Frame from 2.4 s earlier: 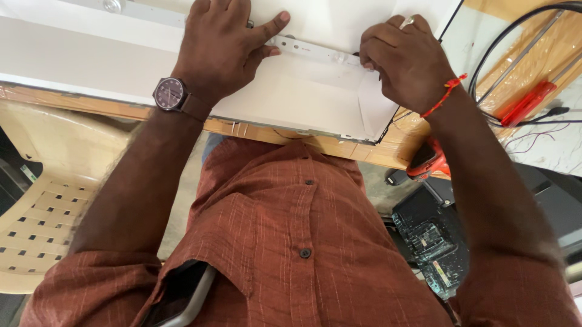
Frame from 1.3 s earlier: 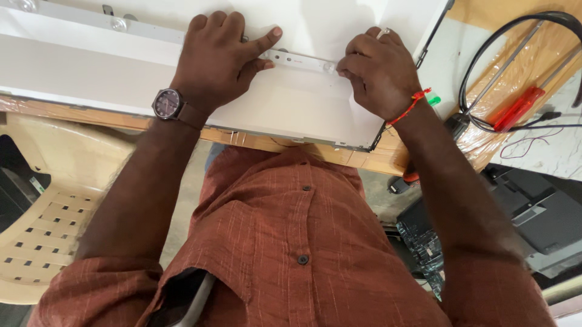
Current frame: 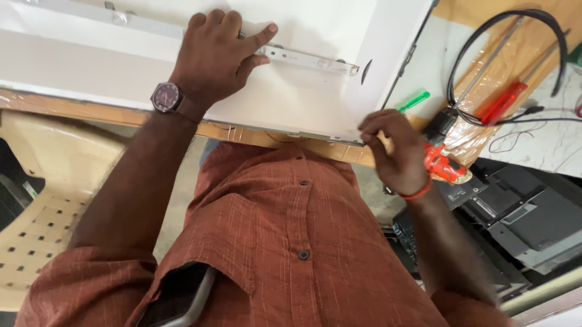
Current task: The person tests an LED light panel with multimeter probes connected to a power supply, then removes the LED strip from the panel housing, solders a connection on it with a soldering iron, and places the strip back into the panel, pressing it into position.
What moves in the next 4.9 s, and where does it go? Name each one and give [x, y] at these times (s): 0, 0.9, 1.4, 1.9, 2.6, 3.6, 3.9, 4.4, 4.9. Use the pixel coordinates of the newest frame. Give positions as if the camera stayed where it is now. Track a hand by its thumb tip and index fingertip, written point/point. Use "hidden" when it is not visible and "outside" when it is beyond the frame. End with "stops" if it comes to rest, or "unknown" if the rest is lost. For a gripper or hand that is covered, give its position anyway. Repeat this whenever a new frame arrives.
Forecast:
left hand: [266, 62]/[271, 31] [260, 65]/[275, 45] outside [184, 8]/outside [111, 24]/outside outside outside outside outside
right hand: [364, 137]/[366, 132] [340, 48]/[282, 55] outside [223, 5]/outside [116, 55]/[39, 0] outside outside outside outside

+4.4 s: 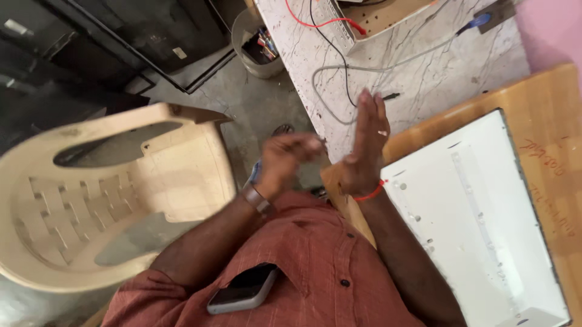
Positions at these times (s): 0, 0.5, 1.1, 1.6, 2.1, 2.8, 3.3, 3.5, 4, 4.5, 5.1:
white LED strip: [426, 250] [426, 250] [426, 250] [426, 250] [426, 250] [426, 250] [426, 250] [426, 250] [412, 265] [409, 272] [409, 272]
blue-handled soldering iron: [484, 19] [484, 19] [457, 41] [458, 92] outside outside outside outside outside outside outside
left hand: [313, 145]/[316, 141] [235, 26]/[234, 37] [232, 71]/[217, 76] [227, 107]/[223, 105] [350, 179]/[401, 160] [333, 95]/[336, 84] [412, 179]/[413, 181] [431, 284]/[433, 277] [426, 316]/[428, 311] [413, 309]/[424, 307] [414, 308]/[423, 308]
right hand: [353, 157]/[364, 100] [382, 161]/[372, 153] [438, 67]/[471, 46] [434, 131]/[442, 127] outside outside outside outside outside outside outside

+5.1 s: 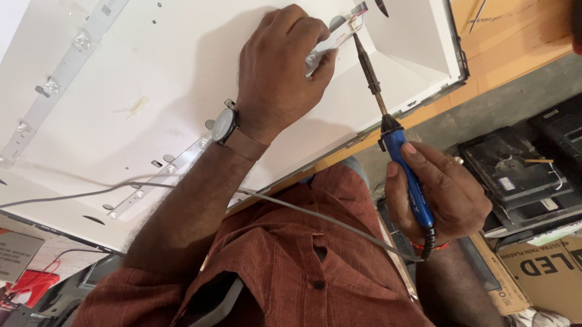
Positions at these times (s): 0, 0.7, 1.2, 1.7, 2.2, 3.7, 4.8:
white LED strip: [233, 116] [235, 116] [234, 119] [232, 124] [232, 130] [226, 132] [215, 144]
blue-handled soldering iron: [392, 134] [392, 131] [396, 140] [392, 135] [396, 152] [362, 144] [387, 168]
left hand: [330, 50]/[322, 39] [331, 52]/[324, 39] [335, 54]/[324, 43] [335, 56]/[327, 44] [336, 60]/[326, 48] [335, 65]/[325, 59] [325, 70]/[315, 61]
right hand: [400, 158]/[412, 144] [401, 158]/[412, 147] [406, 173]/[419, 159] [400, 165]/[410, 154] [403, 173]/[422, 168] [353, 169]/[361, 166] [376, 195]/[392, 187]

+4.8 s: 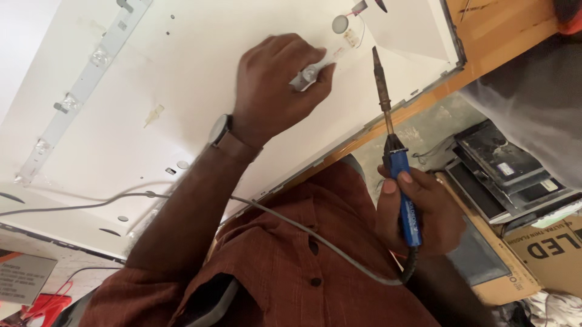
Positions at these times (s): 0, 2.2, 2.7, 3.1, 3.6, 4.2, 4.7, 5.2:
white LED strip: [232, 144] hidden outside [75, 216] [50, 214] stops
blue-handled soldering iron: [396, 154] [217, 53] outside outside outside outside outside outside
right hand: [387, 181]/[403, 172] [234, 36]/[223, 7] [218, 294]/[204, 248] outside/[166, 307] outside outside outside outside

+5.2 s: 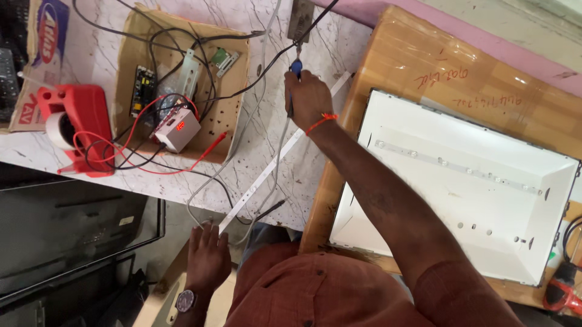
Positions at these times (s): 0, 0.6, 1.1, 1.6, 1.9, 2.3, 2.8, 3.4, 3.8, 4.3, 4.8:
left hand: [225, 247]/[223, 232] [225, 243]/[228, 222] [267, 238]/[267, 221] [325, 260]/[327, 245] [334, 261]/[335, 244] [361, 228]/[364, 213] [384, 191]/[394, 153] [374, 185]/[382, 149] [386, 188]/[388, 165] [391, 195]/[374, 160] [378, 187]/[371, 150]
right hand: [288, 89]/[287, 78] [305, 148]/[301, 122] [378, 239]/[381, 227] [458, 271]/[462, 264] [462, 267]/[467, 261] [447, 266]/[451, 259] [441, 267]/[443, 260] [462, 245]/[464, 239] [460, 224]/[461, 218] [408, 184]/[407, 179] [381, 161]/[380, 159]

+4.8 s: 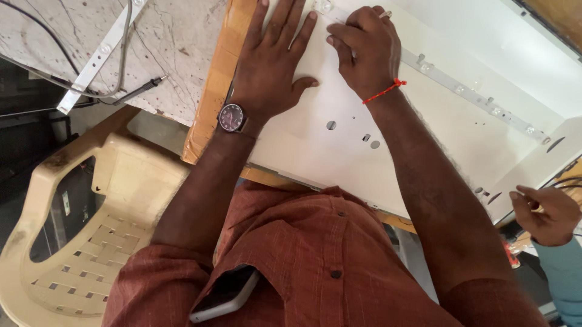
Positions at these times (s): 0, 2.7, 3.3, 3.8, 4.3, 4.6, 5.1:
left hand: [318, 80]/[315, 11] [314, 82]/[312, 10] [368, 183]/[394, 142] [413, 130]/[422, 121] [428, 94]/[452, 78] [424, 94]/[447, 77] [422, 94]/[448, 76]
right hand: [333, 38]/[330, 32] outside [379, 168]/[384, 164] [457, 105]/[468, 99] [456, 82]/[465, 75] [461, 82]/[466, 74] [461, 81]/[468, 81]

